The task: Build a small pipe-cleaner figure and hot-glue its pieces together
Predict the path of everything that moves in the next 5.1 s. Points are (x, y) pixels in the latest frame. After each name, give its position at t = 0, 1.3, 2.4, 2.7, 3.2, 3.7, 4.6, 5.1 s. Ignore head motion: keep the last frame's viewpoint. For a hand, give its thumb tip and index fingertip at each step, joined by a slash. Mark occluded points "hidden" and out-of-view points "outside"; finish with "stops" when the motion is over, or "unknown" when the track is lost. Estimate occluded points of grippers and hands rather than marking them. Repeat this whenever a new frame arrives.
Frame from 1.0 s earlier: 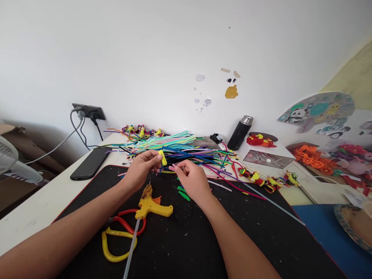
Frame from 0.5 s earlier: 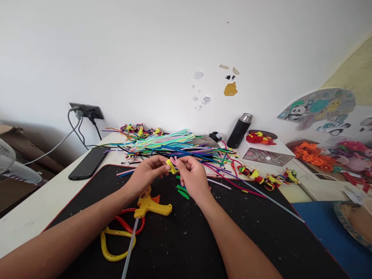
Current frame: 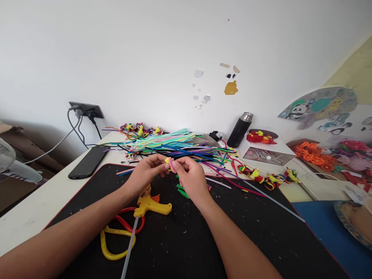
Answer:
left hand: (173, 164)/(170, 164) (172, 164)/(170, 163) (170, 163)/(171, 163) (172, 164)/(171, 169) (168, 158)/(168, 166) stops
right hand: (173, 160)/(173, 167) (172, 163)/(171, 167) (170, 162)/(172, 171) (169, 167)/(173, 171) (166, 171)/(171, 166) (168, 168)/(171, 170) (169, 164)/(170, 176) (169, 165)/(170, 176)

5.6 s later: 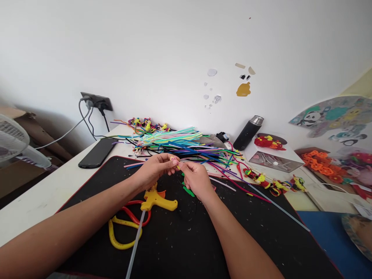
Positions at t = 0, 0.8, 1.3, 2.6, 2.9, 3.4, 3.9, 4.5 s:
left hand: (179, 161)/(179, 162) (177, 159)/(176, 160) (176, 158)/(172, 161) (177, 157)/(171, 161) (176, 156)/(173, 162) (174, 154)/(175, 158) (171, 150)/(169, 152) (171, 149)/(176, 150)

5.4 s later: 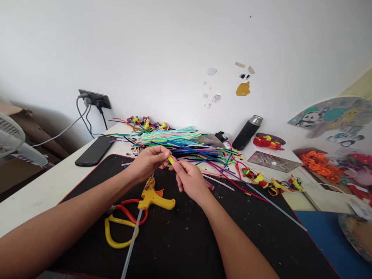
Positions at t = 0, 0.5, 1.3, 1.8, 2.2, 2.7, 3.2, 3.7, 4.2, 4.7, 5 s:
yellow folded pipe-cleaner piece: (171, 160) (173, 162) (173, 158) (174, 157) (171, 157) (174, 156) (175, 157) (171, 153) stops
pink folded pipe-cleaner piece: (173, 158) (175, 160) (171, 157) (169, 154) (167, 154) (172, 160) (173, 160) (168, 154) stops
left hand: (172, 154)/(168, 157) (175, 155)/(169, 158) (169, 147)/(174, 149) (172, 159)/(179, 157) (173, 158)/(173, 160) (171, 156)/(176, 159) (173, 154)/(172, 161) (170, 148)/(170, 155) stops
right hand: (174, 162)/(171, 171) (173, 166)/(174, 170) (174, 164)/(171, 174) (178, 157)/(168, 173) (177, 158)/(167, 172) (176, 159)/(169, 173) (176, 159)/(171, 173) (190, 154)/(188, 166) (182, 159)/(187, 178) (158, 192)/(162, 186) (149, 210)/(160, 196)

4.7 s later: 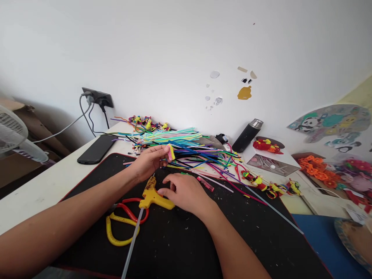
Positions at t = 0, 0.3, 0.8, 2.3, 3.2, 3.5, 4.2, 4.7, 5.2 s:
yellow folded pipe-cleaner piece: (172, 153) (172, 152) (167, 146) (163, 148) (167, 153) stops
pink folded pipe-cleaner piece: (170, 154) (170, 154) (166, 147) (161, 150) (164, 155) stops
yellow hot glue gun: (151, 195) (151, 195) (152, 193) (189, 152) (189, 157) stops
left hand: (171, 148)/(171, 154) (171, 149)/(171, 153) (166, 142)/(165, 147) (163, 144)/(163, 150) (166, 150)/(166, 156) stops
right hand: (159, 191)/(163, 186) (150, 208)/(160, 195) (152, 203)/(158, 195) (186, 157)/(183, 161) (182, 159)/(184, 179) (180, 159)/(184, 181) (181, 160)/(185, 182) stops

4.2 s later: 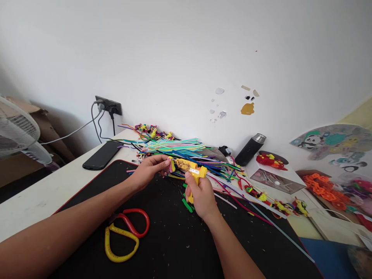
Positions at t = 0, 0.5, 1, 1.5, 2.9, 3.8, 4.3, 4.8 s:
yellow folded pipe-cleaner piece: (173, 166) (173, 166) (173, 165) (172, 165) (171, 162) (168, 172) (164, 193) (164, 193)
pink folded pipe-cleaner piece: (170, 167) (171, 168) (170, 166) (170, 165) (169, 165) (166, 172) (162, 190) (165, 190)
left hand: (172, 161)/(171, 166) (173, 163)/(171, 169) (172, 161)/(171, 167) (171, 160)/(170, 164) (170, 159)/(169, 164) (173, 169)/(168, 176) (165, 186)/(168, 185) (221, 205)/(231, 196)
right hand: (185, 171)/(189, 195) (185, 172)/(188, 196) (186, 171)/(190, 196) (185, 171)/(189, 196) (184, 171)/(185, 187) (191, 169)/(186, 182) (183, 173)/(185, 190) unknown

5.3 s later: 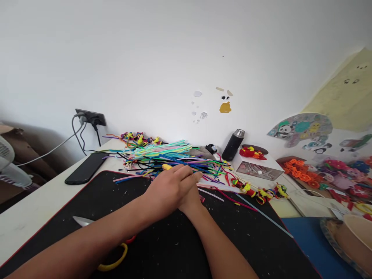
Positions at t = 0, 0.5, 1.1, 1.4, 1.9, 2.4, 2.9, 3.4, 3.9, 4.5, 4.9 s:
yellow folded pipe-cleaner piece: (151, 196) (151, 196) (151, 196) (151, 196) (153, 182) (155, 169) (155, 166) (157, 169) stops
pink folded pipe-cleaner piece: (151, 193) (151, 193) (151, 193) (151, 193) (152, 180) (153, 167) (152, 164) (154, 168) (153, 171) stops
yellow hot glue gun: (173, 170) (180, 167) (187, 163) (189, 162) (181, 166) (181, 165) (178, 168) (177, 170) stops
left hand: (191, 182)/(202, 176) (189, 167)/(191, 169) (176, 151)/(178, 148) (155, 182)/(154, 185) (158, 195)/(153, 197) (157, 170)/(153, 169) (155, 170)/(155, 165) (157, 169)/(157, 166) (157, 165)/(155, 170) stops
right hand: (172, 183)/(170, 182) (169, 184)/(170, 188) (180, 164)/(177, 175) (182, 162)/(178, 170) (175, 165)/(171, 173) (176, 165)/(171, 173) (171, 169)/(168, 179) (169, 169)/(169, 184) (169, 169)/(169, 185) (168, 170)/(169, 187) (168, 171)/(170, 189)

